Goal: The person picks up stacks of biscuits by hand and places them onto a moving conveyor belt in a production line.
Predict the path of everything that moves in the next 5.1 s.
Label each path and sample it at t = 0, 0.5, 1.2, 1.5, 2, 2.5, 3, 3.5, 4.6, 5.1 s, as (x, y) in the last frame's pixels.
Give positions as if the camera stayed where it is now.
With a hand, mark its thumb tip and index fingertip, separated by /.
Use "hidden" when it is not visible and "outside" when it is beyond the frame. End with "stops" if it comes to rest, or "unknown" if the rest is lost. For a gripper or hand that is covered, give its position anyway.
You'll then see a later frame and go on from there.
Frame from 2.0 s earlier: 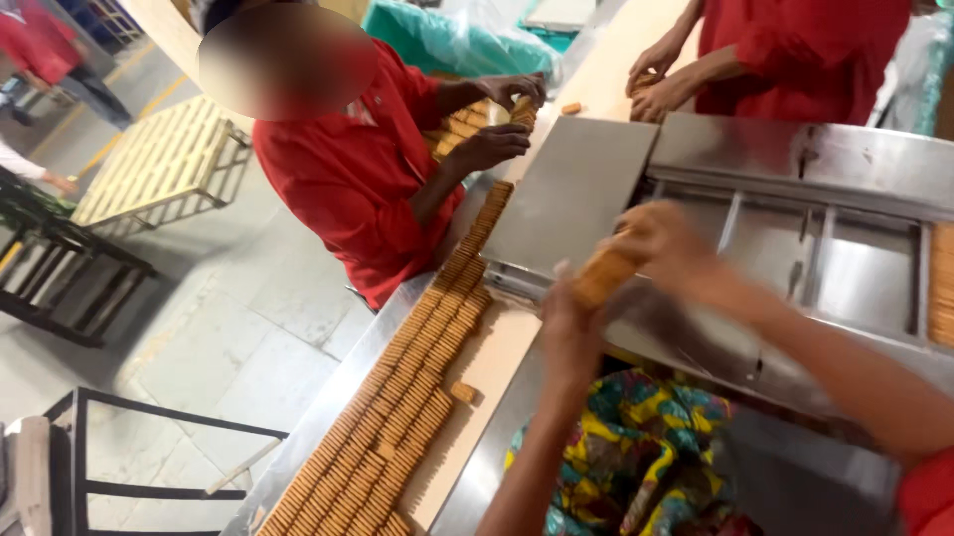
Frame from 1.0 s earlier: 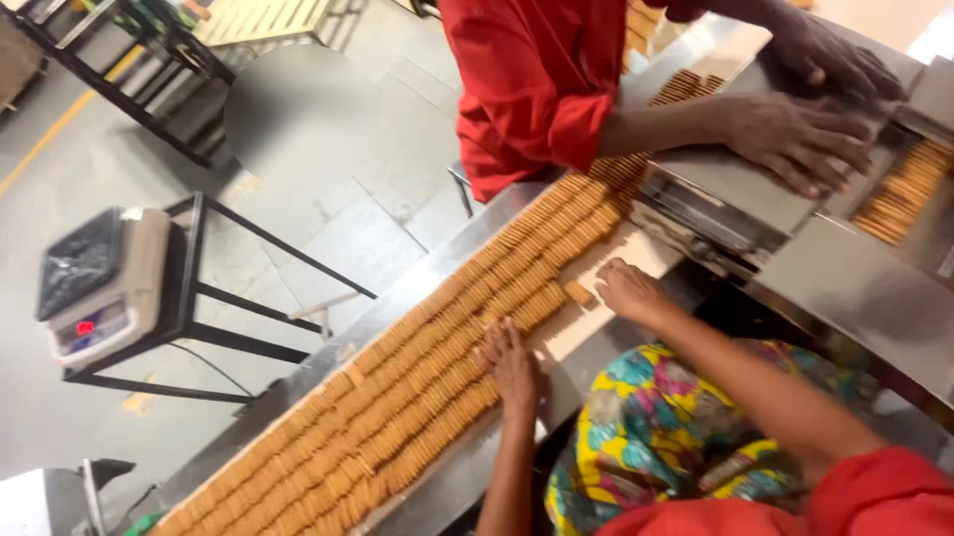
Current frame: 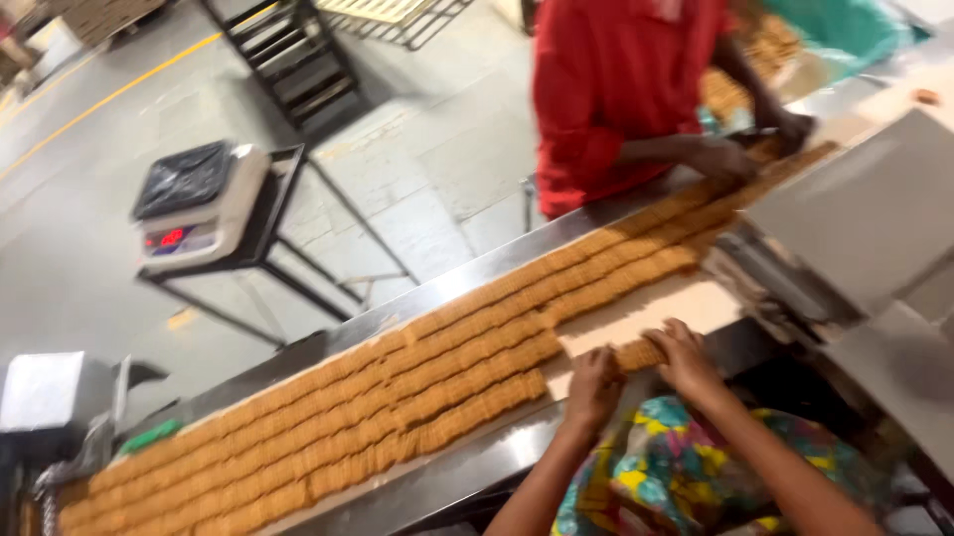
stack of biscuits: (638, 354) outside hidden hidden hidden hidden hidden hidden hidden hidden
stack of biscuits: hidden hidden (540, 367) (540, 367) (570, 369) (758, 316) outside hidden hidden hidden
stack of biscuits: hidden hidden hidden hidden hidden hidden hidden (580, 318) (775, 295) outside
left hand: (621, 379)/(612, 347) (934, 355)/(933, 289) (686, 416)/(687, 375) (508, 419)/(496, 383) (544, 408)/(539, 372) (705, 352)/(686, 306) outside (580, 376)/(572, 339) (774, 326)/(764, 263) outside
right hand: (661, 365)/(641, 330) outside unknown

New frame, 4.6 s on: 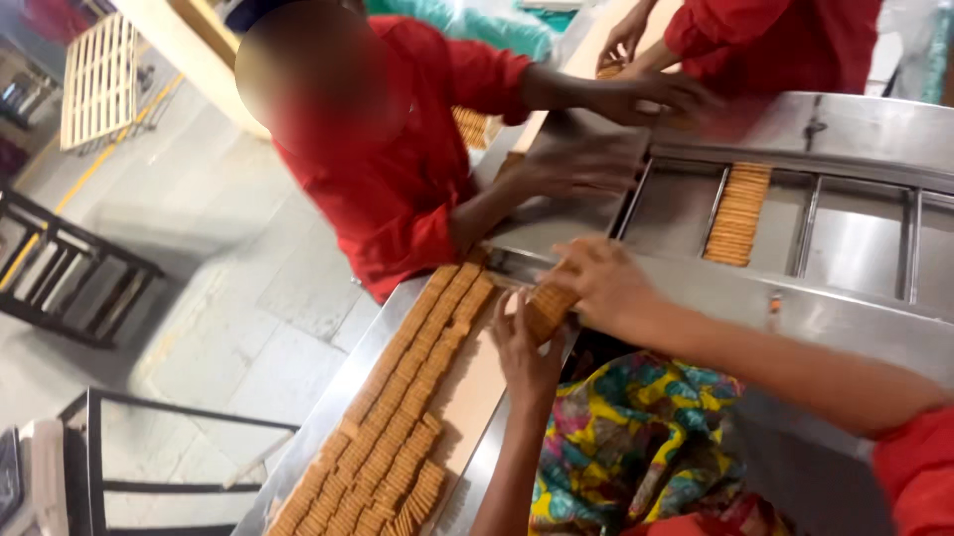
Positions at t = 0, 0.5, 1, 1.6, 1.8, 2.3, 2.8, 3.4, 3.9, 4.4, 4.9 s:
stack of biscuits: (549, 305) (761, 203) hidden hidden hidden hidden hidden hidden hidden hidden hidden
stack of biscuits: hidden hidden (443, 433) (459, 456) (466, 443) (655, 249) (805, 221) (842, 258) outside hidden hidden
stack of biscuits: hidden hidden hidden hidden hidden hidden hidden hidden hidden (455, 360) (481, 379)
left hand: (561, 330)/(523, 288) (762, 287)/(746, 238) (446, 476)/(429, 441) (439, 491)/(429, 468) (476, 466)/(445, 444) (643, 299)/(613, 250) (785, 323)/(767, 268) (703, 343)/(698, 301) (669, 348)/(667, 309) (481, 412)/(454, 384) (460, 421)/(449, 395)
right hand: (581, 304)/(542, 279) (788, 173)/(774, 136) (560, 235)/(537, 199) (487, 453)/(458, 425) (492, 447)/(463, 422) (682, 257)/(648, 226) (846, 167)/(822, 117) (826, 309)/(832, 281) outside unknown

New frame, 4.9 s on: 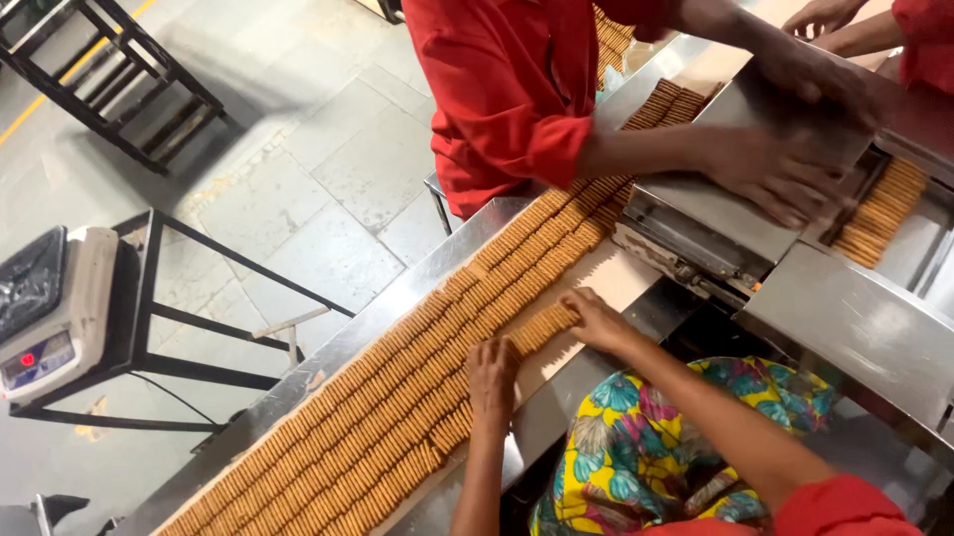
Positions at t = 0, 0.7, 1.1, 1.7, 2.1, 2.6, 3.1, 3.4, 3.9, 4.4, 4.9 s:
stack of biscuits: (541, 328) (702, 244) (894, 230) hidden hidden hidden hidden hidden hidden hidden hidden
stack of biscuits: hidden hidden hidden (506, 371) (498, 374) (503, 371) (579, 356) (842, 240) outside hidden hidden
stack of biscuits: hidden hidden hidden hidden hidden hidden hidden hidden hidden (543, 314) (581, 334)
left hand: (510, 363)/(506, 334) (691, 282)/(677, 236) (893, 299)/(869, 248) (525, 410)/(503, 381) (478, 399)/(471, 392) (486, 420)/(466, 388) (582, 383)/(559, 346) (795, 294)/(791, 223) (911, 369)/(913, 312) (529, 371)/(514, 333) (542, 378)/(544, 337)
right hand: (576, 330)/(560, 295) (740, 250)/(713, 213) (943, 186)/(949, 137) (709, 326)/(682, 307) (539, 380)/(525, 349) (548, 368)/(538, 340) (605, 353)/(580, 328) (866, 259)/(844, 215) outside (693, 337)/(664, 318) (609, 335)/(590, 295)

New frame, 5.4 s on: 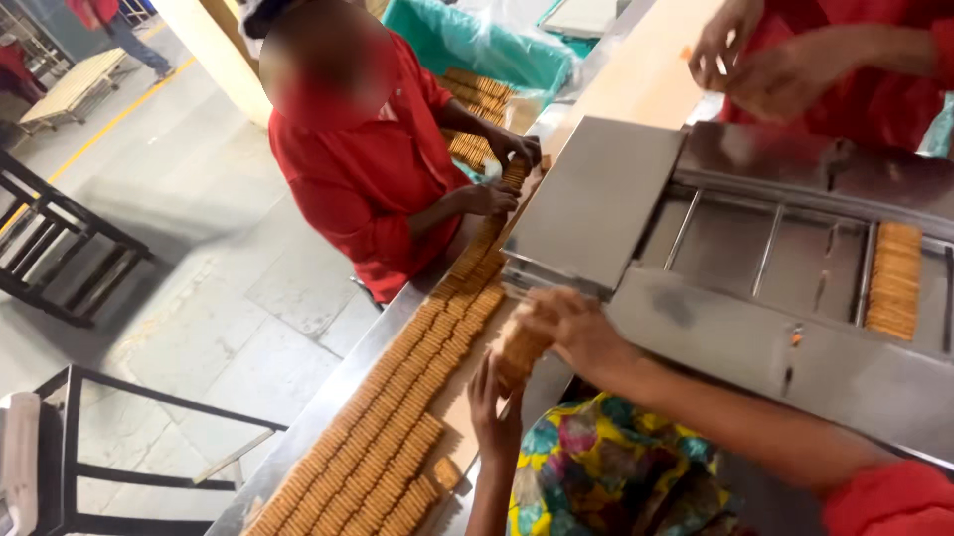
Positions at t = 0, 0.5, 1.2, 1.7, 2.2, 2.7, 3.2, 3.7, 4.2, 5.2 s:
stack of biscuits: (522, 342) (710, 238) hidden hidden hidden hidden hidden hidden hidden hidden
stack of biscuits: hidden hidden (440, 456) (453, 465) (506, 399) (813, 209) hidden hidden hidden hidden
stack of biscuits: hidden hidden hidden hidden hidden hidden (470, 363) (501, 387) (542, 316) (737, 206)
left hand: (524, 392)/(498, 358) (719, 299)/(699, 259) (478, 495)/(458, 459) (432, 522)/(417, 489) (518, 422)/(488, 392) (843, 287)/(806, 239) (524, 407)/(518, 367) (475, 432)/(464, 400) (548, 359)/(517, 326) (588, 434)/(574, 401)
right hand: (562, 347)/(528, 319) (739, 215)/(718, 169) (582, 382)/(555, 363) (498, 448)/(468, 423) (538, 389)/(507, 372) (825, 199)/(802, 162) (712, 261)/(693, 247) (528, 375)/(511, 349) (577, 313)/(545, 305) (751, 219)/(731, 216)

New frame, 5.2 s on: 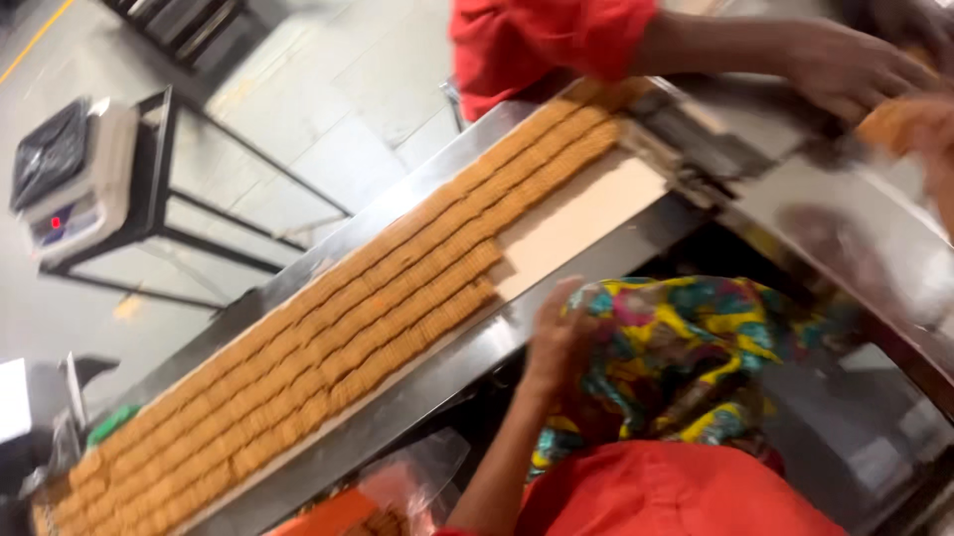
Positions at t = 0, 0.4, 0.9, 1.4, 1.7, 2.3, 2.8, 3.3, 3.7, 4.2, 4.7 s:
stack of biscuits: (459, 307) (462, 308) (474, 304) (470, 299) (491, 305) (561, 230) outside outside hidden hidden hidden
stack of biscuits: hidden hidden hidden hidden hidden hidden hidden (527, 244) (526, 231) (543, 249) (844, 190)
left hand: (594, 329)/(592, 294) (446, 349)/(429, 318) (455, 346)/(454, 312) (462, 333)/(445, 300) (467, 341)/(463, 307) (556, 269)/(525, 229) (879, 197)/(881, 129) (650, 327)/(645, 272) (504, 278)/(488, 243) (538, 285)/(525, 251) (764, 220)/(787, 163)
right hand: (904, 146)/(877, 137) (513, 291)/(512, 276) (501, 287)/(502, 274) (512, 312)/(496, 271) (527, 311)/(507, 269) (585, 242)/(558, 205) (930, 131)/(940, 52) (835, 167)/(843, 107) (572, 233)/(556, 199) (571, 255)/(548, 227) (827, 222)/(827, 162)

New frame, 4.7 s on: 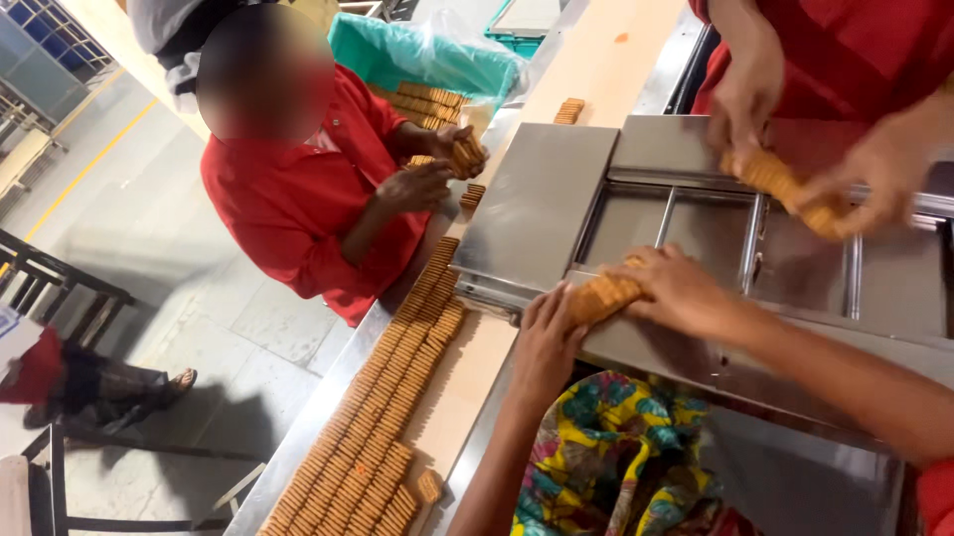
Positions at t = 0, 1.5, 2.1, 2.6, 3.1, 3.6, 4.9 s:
stack of biscuits: hidden (446, 471) (516, 326) (719, 220) hidden hidden hidden
stack of biscuits: hidden hidden hidden hidden (440, 416) (466, 414) (476, 411)
left hand: (580, 329)/(565, 285) (428, 527)/(411, 496) (521, 360)/(491, 332) (697, 333)/(671, 287) (434, 472)/(409, 448) (453, 463)/(436, 430) (481, 443)/(447, 411)
right hand: (626, 307)/(598, 268) (478, 450)/(451, 428) (553, 309)/(520, 299) (748, 154)/(739, 145) (526, 391)/(505, 379) (497, 404)/(468, 381) (499, 397)/(472, 384)

